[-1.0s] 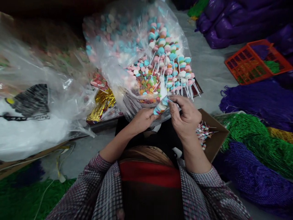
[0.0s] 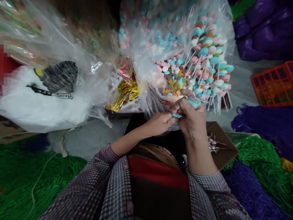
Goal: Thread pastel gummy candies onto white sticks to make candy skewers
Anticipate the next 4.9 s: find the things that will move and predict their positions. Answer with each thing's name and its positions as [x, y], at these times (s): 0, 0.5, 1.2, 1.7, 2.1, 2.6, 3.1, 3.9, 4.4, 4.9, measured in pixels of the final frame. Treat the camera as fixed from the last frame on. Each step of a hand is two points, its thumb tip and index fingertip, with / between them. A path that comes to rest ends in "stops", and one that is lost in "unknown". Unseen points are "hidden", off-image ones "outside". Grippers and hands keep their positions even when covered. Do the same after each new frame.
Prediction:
wrapped candy skewer: [187, 107] [187, 108] [182, 105] [100, 67] [94, 69] [118, 74] [140, 79] [158, 90] [151, 81] [151, 88]
gold twist tie: hidden hidden hidden hidden hidden [139, 79] [141, 92] [147, 105] [146, 96] hidden
left hand: [178, 120]/[172, 125] [183, 121]/[175, 124] [175, 117]/[172, 127] [108, 84]/[120, 89] [104, 80]/[114, 87] [123, 83]/[126, 92] unknown
right hand: [182, 100]/[176, 93] [188, 104]/[176, 94] [180, 103]/[169, 88] [132, 89]/[128, 87] [141, 91]/[140, 93] [142, 84]/[143, 86] [144, 95]/[142, 97] [146, 103]/[148, 102] [147, 94]/[148, 99] [155, 102]/[153, 105]

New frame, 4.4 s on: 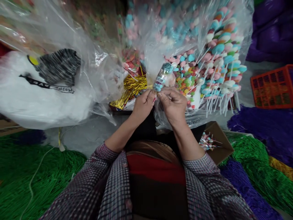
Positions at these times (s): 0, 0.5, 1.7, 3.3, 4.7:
wrapped candy skewer: [163, 78] [162, 85] [275, 185] hidden hidden
right hand: [157, 92]/[158, 97] [165, 100]/[163, 104] [270, 185]/[276, 193] unknown

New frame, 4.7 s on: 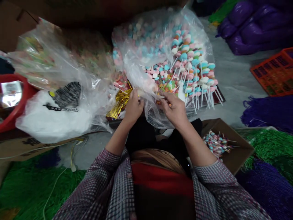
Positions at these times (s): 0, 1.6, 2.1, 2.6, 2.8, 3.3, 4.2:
left hand: [142, 98]/[140, 89] [152, 82]/[152, 87] [155, 97]/[157, 93] [134, 104]/[133, 105] [136, 104]/[132, 104] [132, 101]/[132, 104] [150, 110]/[150, 111]
right hand: [159, 101]/[155, 95] [149, 106]/[145, 104] [155, 101]/[151, 98] [164, 115]/[158, 112] [160, 119]/[153, 116] [154, 123]/[149, 121] [144, 103]/[146, 107]

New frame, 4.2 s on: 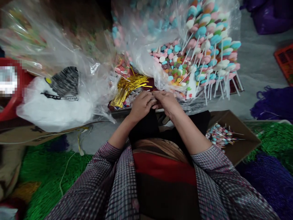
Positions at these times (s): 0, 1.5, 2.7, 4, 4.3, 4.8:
pastel candy skewer: hidden hidden hidden hidden [214, 65] [196, 90]
clear printed candy wrapper: [153, 99] [147, 78] [173, 106] [157, 78] [156, 80] [163, 86]
left hand: [155, 99]/[155, 101] [149, 74]/[145, 71] [170, 99]/[165, 104] [142, 77]/[147, 84] [141, 80]/[147, 83] [148, 77]/[153, 85]
right hand: [149, 91]/[151, 96] [147, 104]/[147, 92] [187, 103]/[183, 113] [203, 42]/[200, 45] [219, 47]/[214, 60] [225, 103]/[218, 104]

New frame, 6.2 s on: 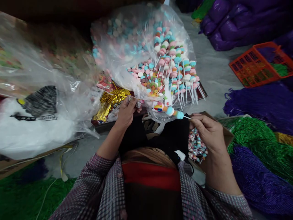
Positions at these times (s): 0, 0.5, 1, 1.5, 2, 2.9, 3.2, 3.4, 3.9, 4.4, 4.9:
pastel candy skewer: [169, 111] [161, 110] [155, 107] [153, 111] [152, 109] [146, 105] [145, 97] [144, 96] [154, 93] [154, 96] [151, 98]
clear printed candy wrapper: [147, 104] [141, 99] [134, 87] [133, 89] [143, 92] [140, 96] [145, 97] [144, 96] [153, 92] [154, 94] [151, 96]
left hand: [136, 96]/[135, 102] [144, 89]/[149, 90] [155, 95]/[157, 98] [149, 86]/[151, 92] [162, 104]/[155, 104] [152, 89]/[149, 97] [162, 100]/[155, 107] [163, 103]/[158, 109] [160, 109]/[156, 115] [153, 107]/[156, 105] [164, 110]/[165, 113]
right hand: [191, 119]/[190, 124] [177, 120]/[178, 121] [166, 120]/[164, 122] [166, 122]/[163, 123] [164, 124]/[158, 133] [159, 122]/[154, 125] [158, 119]/[153, 125] [157, 119]/[155, 124] [161, 118]/[157, 123] [160, 120]/[157, 124] [154, 121]/[153, 129]

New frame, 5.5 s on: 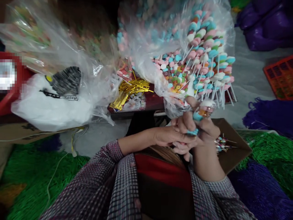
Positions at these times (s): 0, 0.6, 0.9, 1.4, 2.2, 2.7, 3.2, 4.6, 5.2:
pastel candy skewer: [199, 119] [169, 98] [136, 84] [119, 79] [145, 83] [154, 85] [157, 80] [147, 124] [175, 137]
clear printed candy wrapper: [200, 117] [170, 97] [136, 82] [119, 77] [145, 81] [155, 84] [157, 79] [147, 126] [175, 139]
gold twist tie: hidden hidden hidden hidden [143, 96] [146, 100] [151, 96] hidden hidden
left hand: [202, 138]/[182, 146] [165, 110]/[162, 118] [132, 94]/[138, 102] [123, 88]/[127, 97] [141, 96]/[139, 103] [147, 96]/[144, 107] [148, 87]/[150, 103] [140, 80]/[154, 112] [180, 135]/[184, 133]
right hand: [202, 119]/[184, 106] [165, 100]/[169, 94] [141, 89]/[142, 88] [150, 87]/[149, 89] [144, 98]/[143, 99] [145, 97]/[151, 101] [151, 93]/[151, 99] [163, 106]/[157, 108] [183, 120]/[179, 121]

